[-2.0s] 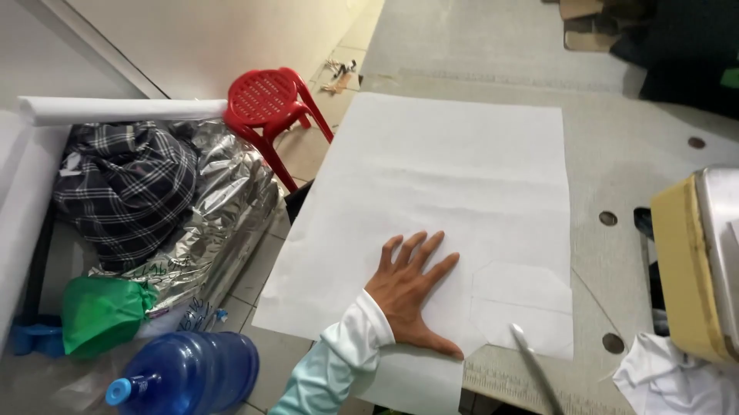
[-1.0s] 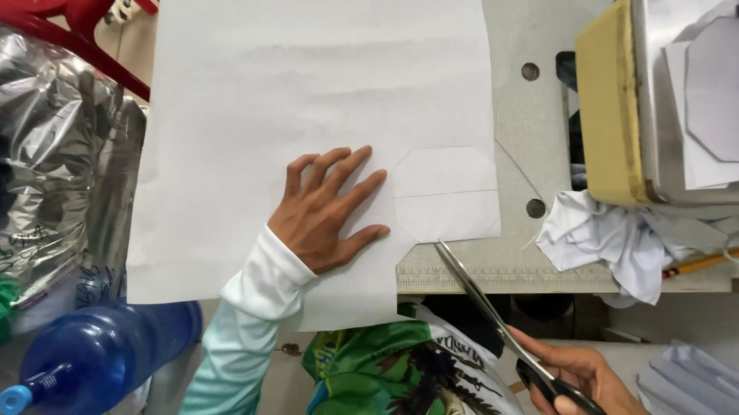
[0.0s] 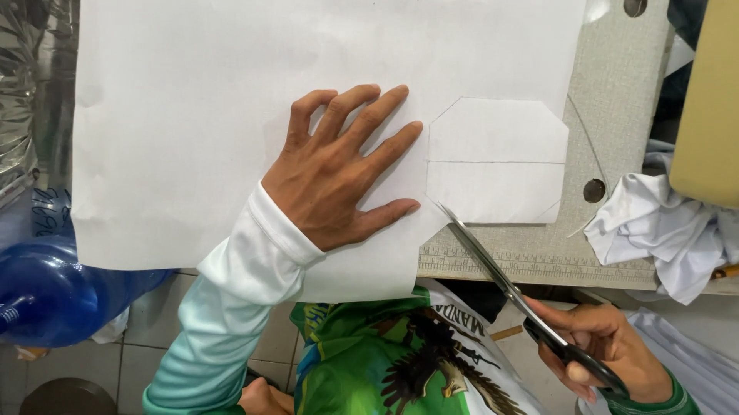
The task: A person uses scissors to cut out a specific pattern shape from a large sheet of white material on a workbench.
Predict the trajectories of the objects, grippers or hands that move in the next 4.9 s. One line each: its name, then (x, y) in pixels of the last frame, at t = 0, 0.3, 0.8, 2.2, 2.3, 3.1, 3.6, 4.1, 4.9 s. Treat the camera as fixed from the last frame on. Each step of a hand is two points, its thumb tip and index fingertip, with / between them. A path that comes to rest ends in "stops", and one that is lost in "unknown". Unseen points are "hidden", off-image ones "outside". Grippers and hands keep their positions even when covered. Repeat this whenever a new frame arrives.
right hand: (567, 364)/(525, 297) (569, 366)/(526, 297) (572, 355)/(529, 299) (567, 365)/(540, 293) (568, 366)/(540, 294) (575, 374)/(544, 296) (582, 375)/(543, 299) (579, 357)/(532, 293) (563, 364)/(531, 293)

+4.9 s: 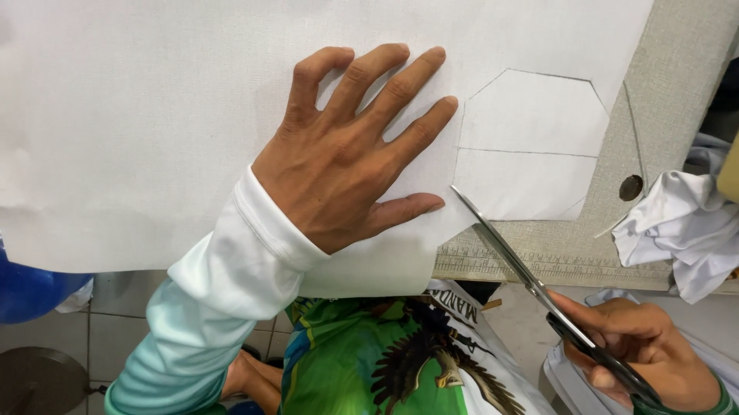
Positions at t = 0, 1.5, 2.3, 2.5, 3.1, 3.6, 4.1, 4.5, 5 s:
black-handled scissors: (536, 288) (503, 319) (496, 311) (494, 309) (495, 305) (496, 311) (495, 314) stops
large white paper sheet: (318, 58) (307, 45) (307, 52) (309, 53) (303, 58) (310, 63) stops
left hand: (450, 204)/(439, 104) (481, 220)/(476, 134) (491, 220)/(473, 130) (491, 221)/(473, 131) (479, 225)/(469, 134) (433, 204)/(508, 136) (435, 218)/(528, 123) stops
right hand: (580, 370)/(547, 291) (536, 402)/(509, 327) (516, 406)/(510, 324) (506, 409)/(507, 324) (503, 393)/(506, 318) (511, 389)/(506, 319) (504, 400)/(504, 325) (502, 402)/(508, 325) (498, 407)/(505, 329)

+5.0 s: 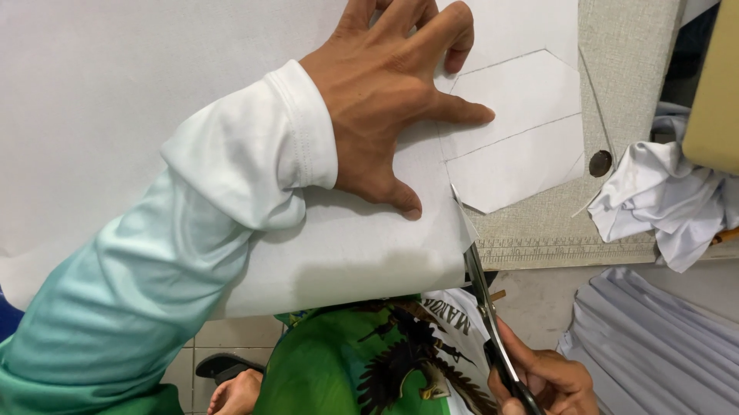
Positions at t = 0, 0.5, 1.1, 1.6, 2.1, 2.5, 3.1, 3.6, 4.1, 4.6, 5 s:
black-handled scissors: (487, 311) (487, 312) (483, 315) (484, 314) (483, 302) (482, 300) (478, 288) (479, 287) (474, 274) (474, 276) (474, 268)
right hand: (499, 399)/(499, 321) (498, 408)/(504, 322) (509, 408)/(501, 322) (512, 406)/(500, 322) (498, 388)/(494, 309) (546, 378)/(493, 311) (523, 373)/(491, 301) (521, 376)/(503, 315) (492, 374)/(489, 294) (492, 373)/(494, 294) (498, 363)/(483, 283)

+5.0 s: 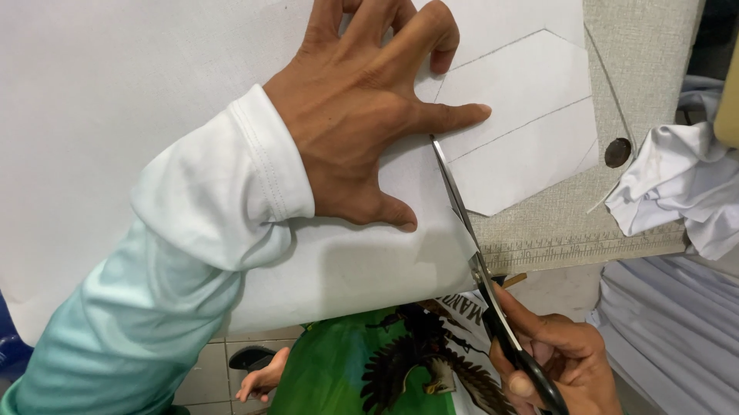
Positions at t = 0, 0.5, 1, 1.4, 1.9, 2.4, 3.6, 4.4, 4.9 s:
black-handled scissors: (483, 274) (484, 273) (482, 272) (479, 271) (478, 272) (484, 280) (494, 279) (492, 282) (494, 294)
large white paper sheet: (268, 83) (268, 83) (268, 83) (268, 83) (268, 83) (268, 83) (268, 83) (268, 83) (248, 83)
left hand: (411, 232)/(481, 108) (407, 226)/(475, 98) (402, 216)/(468, 93) (403, 214)/(469, 92) (411, 210)/(474, 84) (413, 122)/(468, 82) (421, 147)/(455, 97) (417, 149)/(462, 95) outside
right hand: (510, 377)/(494, 288) (511, 377)/(497, 289) (507, 377)/(495, 285) (505, 377)/(495, 286) (509, 374)/(490, 288) (523, 370)/(506, 289) (541, 376)/(518, 292) (530, 376)/(510, 291) (540, 384)/(515, 301)

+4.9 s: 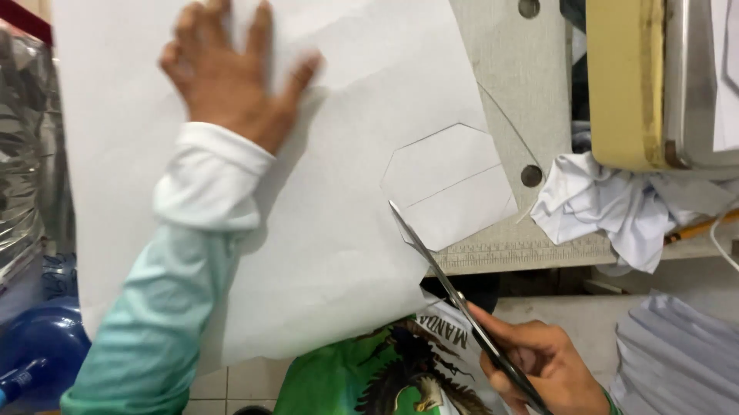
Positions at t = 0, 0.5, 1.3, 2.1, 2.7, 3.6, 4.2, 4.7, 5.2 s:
black-handled scissors: (455, 297) (489, 298) (495, 266) (483, 259) (419, 286) (409, 300) stops
large white paper sheet: (266, 133) (259, 89) (257, 137) (367, 87) (334, 110) (315, 125) (322, 123) (319, 130) (319, 130)
left hand: (314, 52)/outside (338, 41)/outside (323, 73)/outside (476, 106)/outside (303, 325)/(268, 232) (254, 309)/(249, 311) (283, 272)/(269, 246) (286, 254)/(269, 221) (285, 255)/(269, 220)
right hand: (494, 374)/(475, 306) (514, 376)/(503, 301) (518, 347)/(512, 276) (505, 336)/(500, 268) (466, 340)/(443, 281) (461, 336)/(425, 294) (443, 354)/(418, 301) (453, 352)/(424, 302) (446, 366)/(423, 303)

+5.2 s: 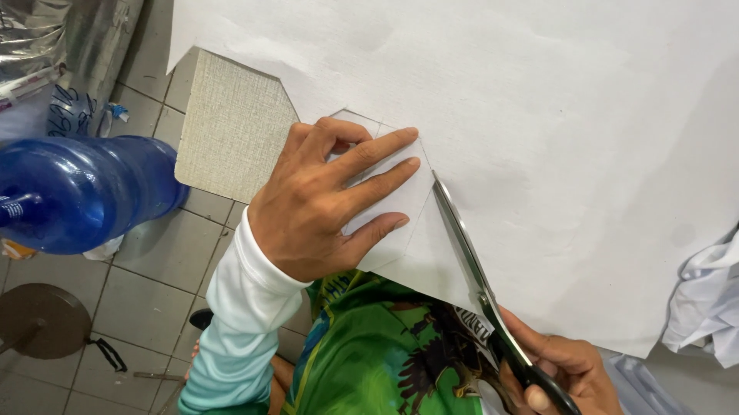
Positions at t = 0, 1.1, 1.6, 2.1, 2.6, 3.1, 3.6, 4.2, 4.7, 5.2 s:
black-handled scissors: (486, 300) (488, 301) (487, 299) (485, 295) (486, 296) (483, 289) (479, 282) (481, 282) (477, 276) (479, 272)
right hand: (524, 390)/(501, 309) (541, 387)/(517, 330) (546, 392)/(517, 364) (517, 388)/(511, 321) (514, 386)/(507, 317) (512, 388)/(503, 309) (506, 383)/(496, 300) (504, 384)/(494, 295) (501, 375)/(493, 290) (502, 371)/(493, 285)

